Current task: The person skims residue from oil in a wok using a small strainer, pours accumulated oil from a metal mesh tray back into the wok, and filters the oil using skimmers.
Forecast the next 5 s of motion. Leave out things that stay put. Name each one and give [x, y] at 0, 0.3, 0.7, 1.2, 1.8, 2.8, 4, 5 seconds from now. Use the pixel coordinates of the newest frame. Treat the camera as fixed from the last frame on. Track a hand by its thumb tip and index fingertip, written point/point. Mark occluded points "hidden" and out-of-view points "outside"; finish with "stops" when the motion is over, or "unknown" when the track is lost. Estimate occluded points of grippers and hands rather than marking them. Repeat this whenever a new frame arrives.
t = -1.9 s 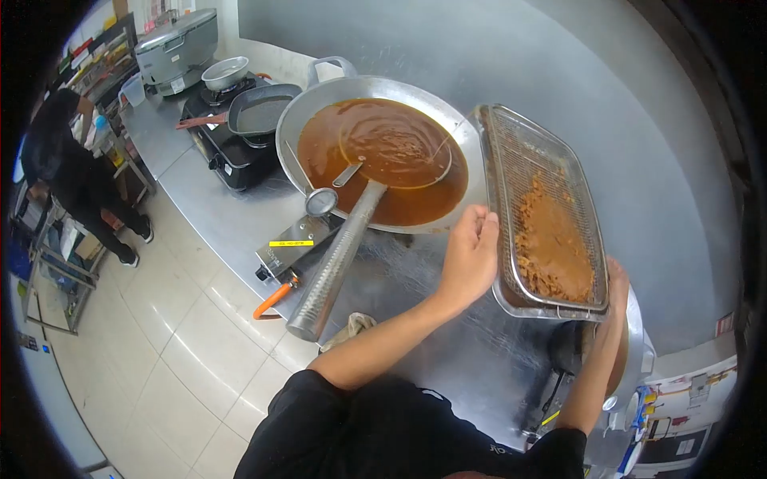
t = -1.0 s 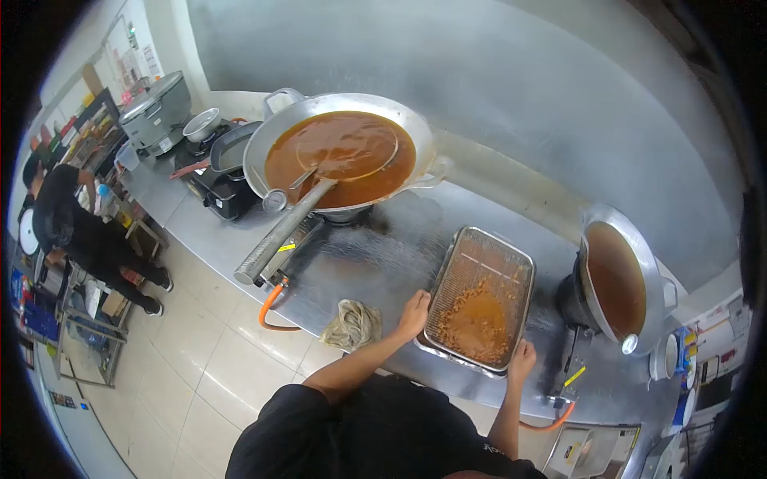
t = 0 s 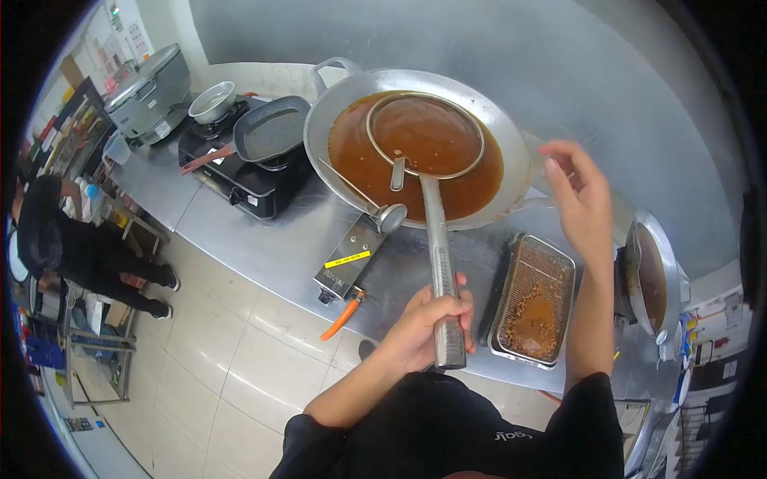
large long-handled mesh skimmer: [430, 188] [438, 185] [453, 192] [445, 199] [446, 186] [354, 127] [378, 125] [434, 153]
small wire-handled strainer: [413, 132] [428, 124] [443, 121] [419, 121] [439, 96] hidden [403, 150] [553, 303]
left hand: [465, 302]/[468, 279] [469, 327]/[469, 297] [483, 356]/[482, 322] [510, 355]/[502, 325] [481, 343]/[473, 308] [344, 283]/[345, 251] [347, 300]/[349, 262] [377, 288]/[372, 255]
right hand: [552, 164]/[546, 152] [578, 196]/[573, 185] [563, 213]/[557, 205] [428, 201]/[437, 180] [505, 133]/[491, 112] [488, 167]/[487, 170] [505, 198]/[506, 189] [588, 378]/[588, 358]

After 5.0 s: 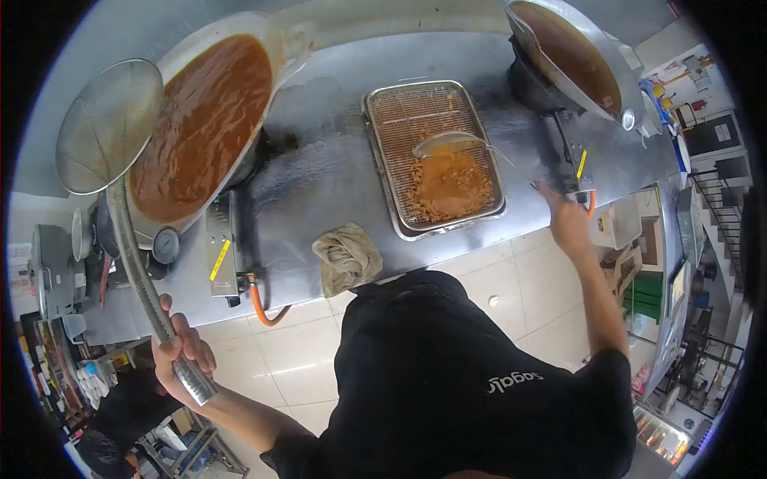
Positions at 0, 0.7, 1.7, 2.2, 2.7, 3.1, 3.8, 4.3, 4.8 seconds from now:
large long-handled mesh skimmer: [116, 198] [84, 229] [65, 260] [57, 259] [65, 249] [67, 268] [60, 276] [70, 246] [90, 231]
small wire-handled strainer: [448, 145] outside [177, 154] [123, 209] [167, 107] [198, 37] [159, 197] [157, 195] [198, 47]
left hand: [170, 336]/[165, 301] [157, 352]/[152, 308] [146, 362]/[138, 331] [149, 370]/[138, 334] [161, 370]/[150, 332] [170, 365]/[157, 329] [150, 360]/[138, 325] [158, 362]/[149, 328] [201, 360]/[185, 329]
right hand: [556, 205]/[541, 182] [537, 64]/[541, 87] [192, 136]/[201, 130] [168, 153]/[191, 145] [259, 58]/[293, 45] [253, 5]/[261, 2] [179, 173]/[188, 163] [250, 152]/[293, 143] [368, 48]/[408, 71]

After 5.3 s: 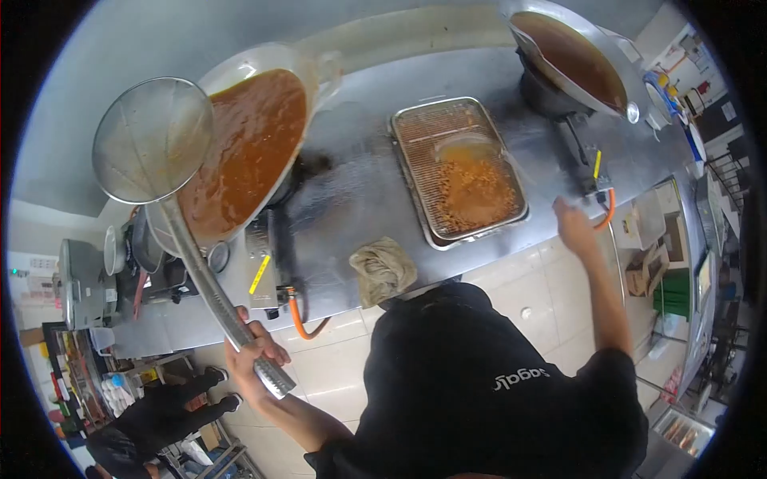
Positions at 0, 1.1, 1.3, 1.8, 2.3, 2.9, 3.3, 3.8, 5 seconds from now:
large long-handled mesh skimmer: [170, 213] [132, 212] [125, 218] [120, 233] [134, 226] [142, 238] [138, 237] [125, 240] [113, 232]
small wire-handled strainer: [467, 150] outside [226, 53] [211, 116] [204, 193] [218, 184] [209, 70] [212, 182] [215, 71]
left hand: [257, 340]/[245, 309] [227, 350]/[217, 318] [227, 355]/[214, 323] [212, 358]/[198, 333] [220, 347]/[209, 323] [223, 333]/[213, 314] [222, 333]/[212, 312] [217, 335]/[206, 316] [209, 332]/[198, 311]
right hand: [562, 211]/[559, 207] [449, 61]/[470, 85] [328, 33]/[352, 36] [274, 105]/[279, 102] [271, 157]/[290, 145] [331, 123]/[369, 116] [283, 33]/[296, 30] [240, 154]/[250, 149] [270, 68]/[276, 67]

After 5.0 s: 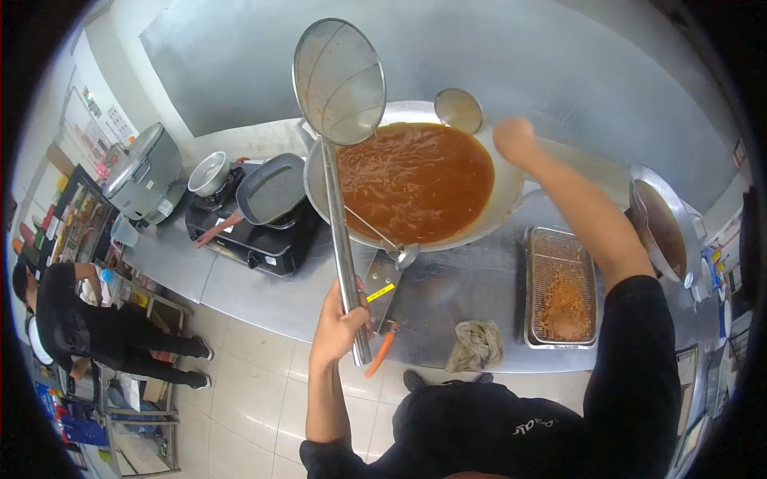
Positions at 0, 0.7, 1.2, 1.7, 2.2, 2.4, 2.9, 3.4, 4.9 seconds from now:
large long-handled mesh skimmer: [328, 153] [332, 146] [332, 152] [339, 149] [353, 147] [363, 147] [442, 128] [553, 145] [576, 287]
small wire-handled strainer: [460, 113] [370, 173] [445, 115] [466, 211] [451, 206] [457, 192] [543, 133] [577, 276] [587, 282]
left hand: [365, 313]/[363, 288] [369, 308]/[364, 282] [375, 310]/[370, 281] [381, 312]/[376, 284] [390, 312]/[385, 283] [399, 312]/[391, 284] [458, 298]/[445, 264] [544, 303]/[523, 269] [537, 377]/[537, 364]
right hand: [504, 145]/[504, 146] [437, 182]/[451, 194] [517, 135]/[521, 139] [510, 202]/[522, 201] [552, 215]/[569, 221] [559, 212]/[569, 218] [606, 201]/[611, 219] [617, 342]/[617, 338] [608, 347]/[616, 330]

